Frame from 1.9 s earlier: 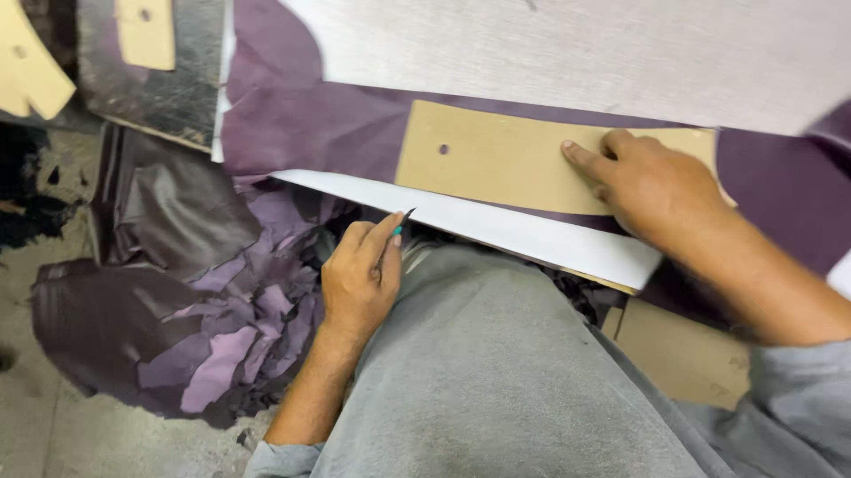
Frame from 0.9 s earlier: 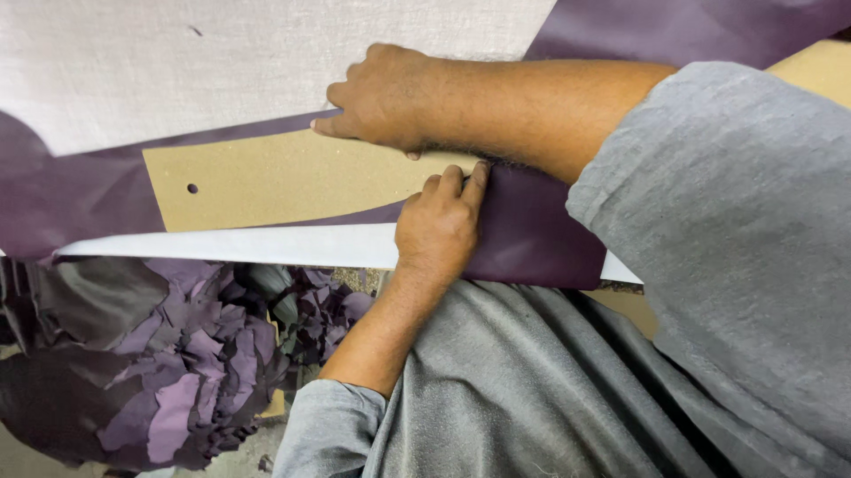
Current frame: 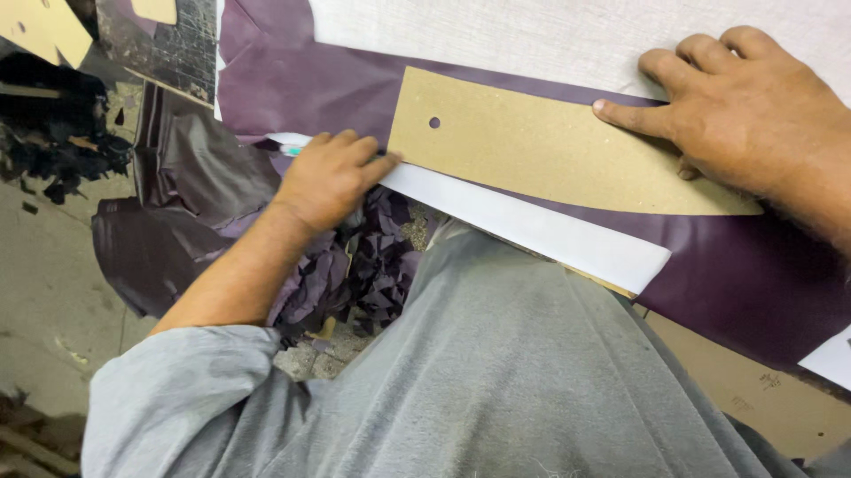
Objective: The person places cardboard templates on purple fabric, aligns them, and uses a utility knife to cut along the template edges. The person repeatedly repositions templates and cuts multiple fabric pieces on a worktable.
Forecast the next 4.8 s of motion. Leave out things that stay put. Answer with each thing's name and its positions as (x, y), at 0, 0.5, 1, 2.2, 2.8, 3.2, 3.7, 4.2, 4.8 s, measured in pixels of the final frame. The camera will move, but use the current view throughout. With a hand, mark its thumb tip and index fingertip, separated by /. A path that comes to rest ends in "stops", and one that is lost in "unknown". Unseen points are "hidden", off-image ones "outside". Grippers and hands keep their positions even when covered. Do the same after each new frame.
teal utility knife: (295, 150) (370, 46) (415, 22) hidden outside outside (371, 28) (338, 8) hidden
long curved cardboard template: (572, 153) (508, 172) (524, 180) (498, 158) stops
curved dark purple leather panel: hidden (560, 113) (547, 105) outside outside outside outside outside hidden
left hand: (377, 176)/(400, 158) (384, 66)/(381, 35) (421, 18)/outside unknown
right hand: (678, 156)/(605, 107) (555, 211)/(586, 138) (695, 157)/(754, 111) (666, 107)/(720, 60) (503, 67)/(544, 9) (544, 110)/(534, 93) (636, 33)/outside outside outside

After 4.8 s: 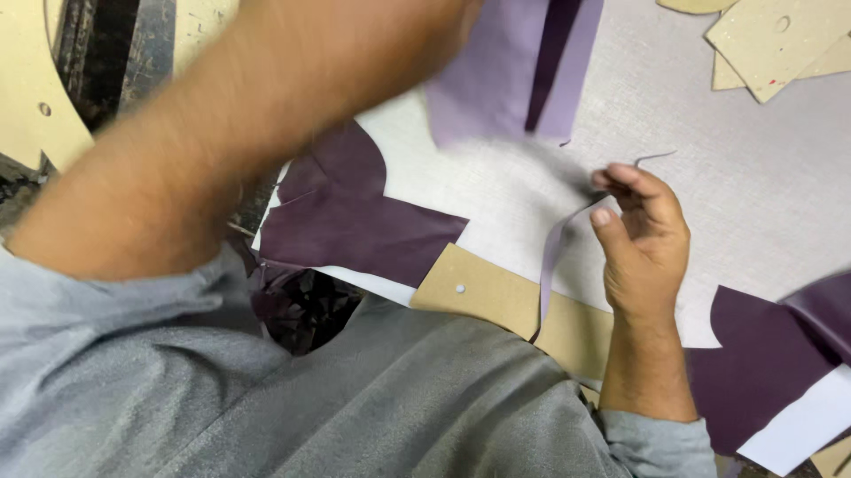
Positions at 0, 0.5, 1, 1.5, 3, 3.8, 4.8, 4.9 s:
teal utility knife: hidden hidden (491, 296) (441, 332) (509, 415) (318, 286) (315, 167) (325, 168)
long curved cardboard template: (539, 316) (548, 329) (569, 368) (548, 349) outside hidden hidden hidden
purple leather offcut with rounded lobe: (339, 212) (339, 212) (339, 212) (339, 212) (339, 212) (339, 212) (357, 234) (367, 231)
thin purple leather strip: (561, 228) (561, 228) (561, 228) (639, 264) hidden hidden hidden hidden
right hand: (594, 211)/(617, 173) (544, 340)/(575, 317) (529, 330)/(532, 310) (673, 340)/(668, 340) outside (589, 379)/(576, 362) (443, 233)/(454, 234) (450, 233)/(459, 235)

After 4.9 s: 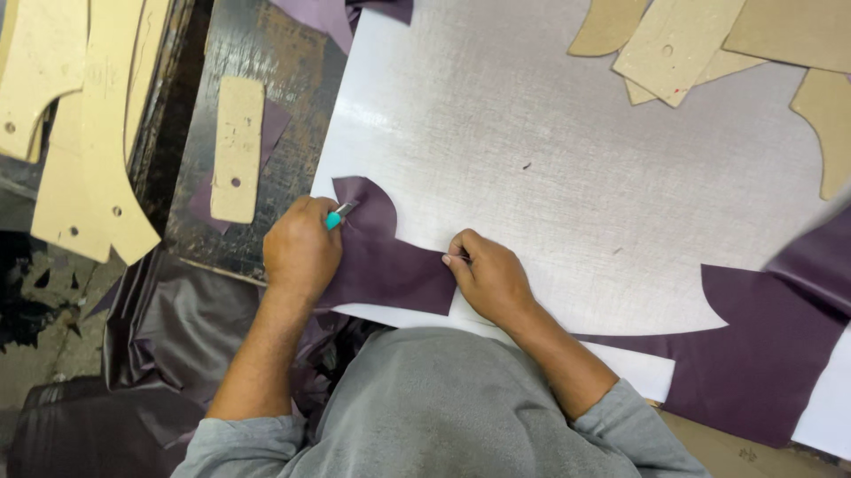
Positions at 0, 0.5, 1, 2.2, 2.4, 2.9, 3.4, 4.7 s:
teal utility knife: (334, 219) (421, 235) (418, 287) (230, 199) (231, 219) (192, 227) (182, 232) (468, 243)
small rectangular cardboard template: (237, 149) (237, 149) (237, 149) (238, 136) (233, 152) (204, 168) (196, 172) (527, 254)
purple leather offcut with rounded lobe: (375, 259) (543, 209) (549, 212) (542, 203) (563, 201) stops
left hand: (344, 215)/(338, 205) (445, 231)/(440, 206) (447, 291)/(439, 296) (251, 189)/(219, 170) (257, 216)/(222, 199) (241, 228)/(174, 192) (233, 222)/(180, 204) (471, 244)/(501, 217)
right hand: (450, 258)/(458, 259) (569, 275)/(587, 244) (455, 287)/(464, 218) (580, 258)/(623, 225) (580, 271)/(640, 240) (594, 277)/(649, 253) (590, 276)/(646, 254) (580, 300)/(588, 290)

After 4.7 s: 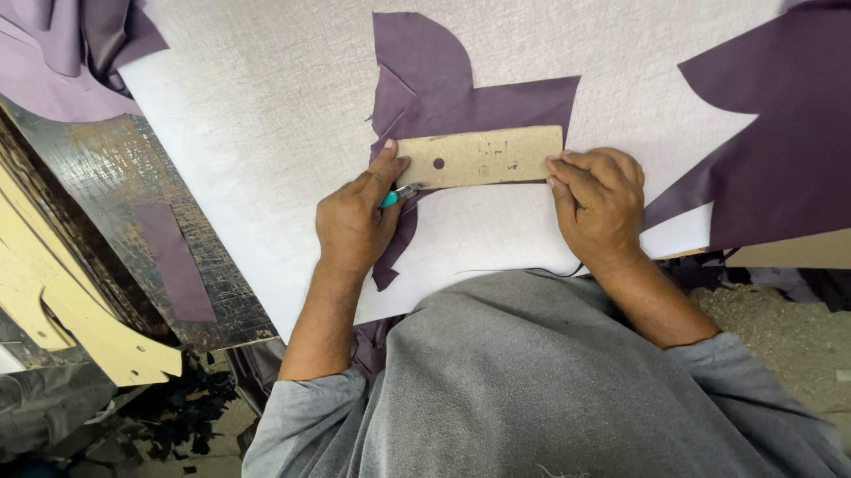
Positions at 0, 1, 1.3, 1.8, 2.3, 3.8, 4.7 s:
teal utility knife: (390, 199) (338, 153) (486, 129) (429, 133) (358, 159) (420, 194) (413, 181)
small rectangular cardboard template: (476, 157) (477, 156) (495, 157) (472, 163) (484, 154) (481, 164) (488, 153)
purple leather offcut with rounded lobe: (445, 106) (445, 106) (445, 106) (445, 106) (445, 106) (445, 106) (439, 86)
left hand: (398, 194)/(402, 153) (377, 153)/(353, 108) (483, 139)/(494, 116) (509, 147)/(516, 133) (356, 171)/(355, 152) (498, 200)/(507, 178) (443, 168)/(450, 138)
right hand: (549, 179)/(549, 164) (444, 245)/(448, 185) (443, 249)/(452, 195) (448, 250)/(460, 202) (449, 224)/(448, 172) (452, 144)/(405, 144) (525, 102)/(540, 83)

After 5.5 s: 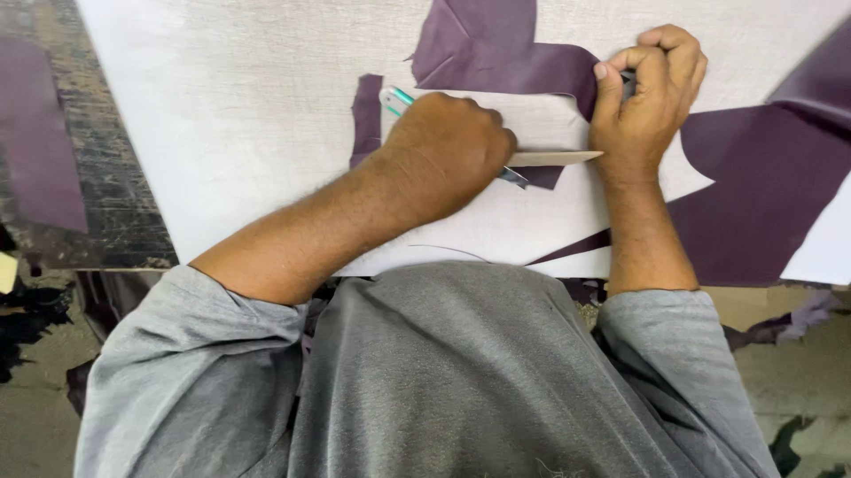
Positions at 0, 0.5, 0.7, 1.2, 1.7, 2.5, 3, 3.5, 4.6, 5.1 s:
teal utility knife: (445, 133) (291, 120) (223, 114) (32, 98) stops
small rectangular cardboard template: (525, 158) (339, 139) (255, 130) (18, 105) stops
large purple leather sheet: (765, 179) (765, 179) (765, 179) (765, 179) (765, 179) (765, 179) (765, 179) (765, 179) (767, 257) (521, 82)
purple leather offcut with rounded lobe: (489, 50) (509, 21) (497, 25) (490, 18) (485, 21) hidden hidden hidden hidden hidden
narrow jagged purple leather scrap: (366, 119) (366, 119) (366, 119) (376, 140) (424, 211) (406, 367) hidden hidden hidden hidden
small rectangular purple leather piece: (535, 177) (353, 137) (270, 119) (28, 66) stops
right hand: (603, 75)/(614, 84) (638, 47)/(644, 39) (598, 59)/(608, 17) (561, 71)/(582, 35) (540, 112)/(524, 93) (506, 328)/(474, 310) (662, 248)/(674, 228) (684, 263)/(684, 246) (848, 292)/(740, 213) outside

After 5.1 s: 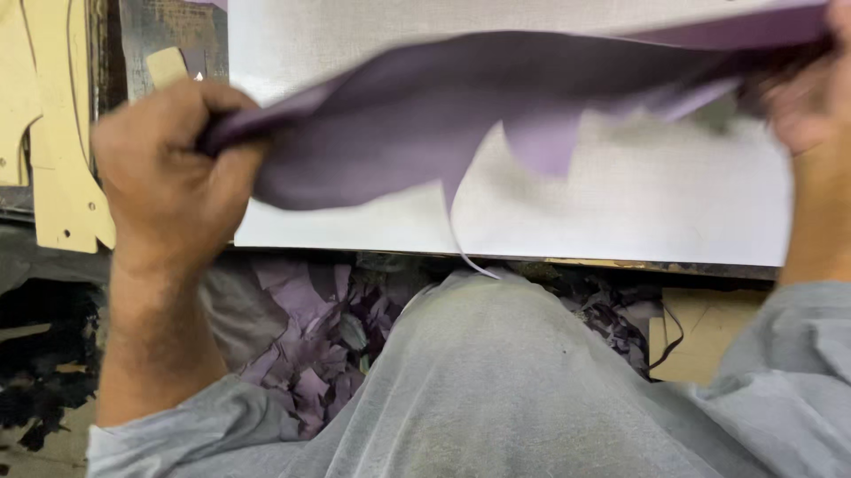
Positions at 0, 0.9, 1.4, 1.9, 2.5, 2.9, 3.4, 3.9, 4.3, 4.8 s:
large purple leather sheet: (492, 93) (577, 151) (562, 162) (558, 173) (573, 161) (559, 153) (565, 165) (556, 165) (555, 164) (560, 173)
left hand: (248, 113)/(248, 117) (323, 194)/(342, 170) (440, 202)/(442, 153) (372, 171)/(339, 131) (308, 170)/(298, 140) (311, 182)/(305, 158) (312, 193)/(315, 168) (315, 180)/(317, 158) (343, 167)/(326, 142) (352, 168)/(328, 145)
right hand: (781, 16)/(740, 31) (735, 208)/(766, 211) (441, 251)/(443, 205) (483, 92)/(500, 42) (392, 160)/(406, 102) (359, 194)/(358, 135) (502, 193)/(534, 136) (633, 184)/(695, 145) (747, 157)/(772, 131) (741, 108)/(775, 99)

